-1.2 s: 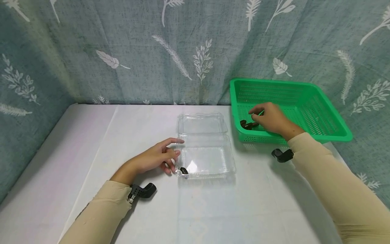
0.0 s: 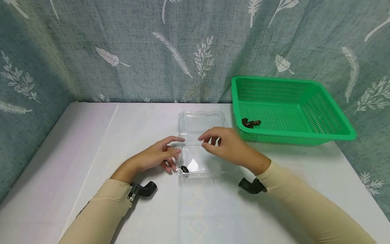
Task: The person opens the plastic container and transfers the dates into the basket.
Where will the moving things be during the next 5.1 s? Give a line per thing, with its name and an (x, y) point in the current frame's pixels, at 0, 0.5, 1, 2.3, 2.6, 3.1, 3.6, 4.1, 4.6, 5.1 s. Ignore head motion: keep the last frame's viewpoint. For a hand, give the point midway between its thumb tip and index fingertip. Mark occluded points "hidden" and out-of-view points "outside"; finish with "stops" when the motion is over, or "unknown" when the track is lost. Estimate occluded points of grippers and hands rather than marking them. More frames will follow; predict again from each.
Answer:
dark brown date: (185, 169) (185, 169) (185, 169) (186, 169) (187, 169) (186, 167) (185, 162) (189, 148) (219, 123) (249, 108)
right hand: (196, 143) (183, 161) (180, 168) (183, 169) (183, 169) (180, 167) (180, 162) (184, 147) (213, 123) (243, 108)

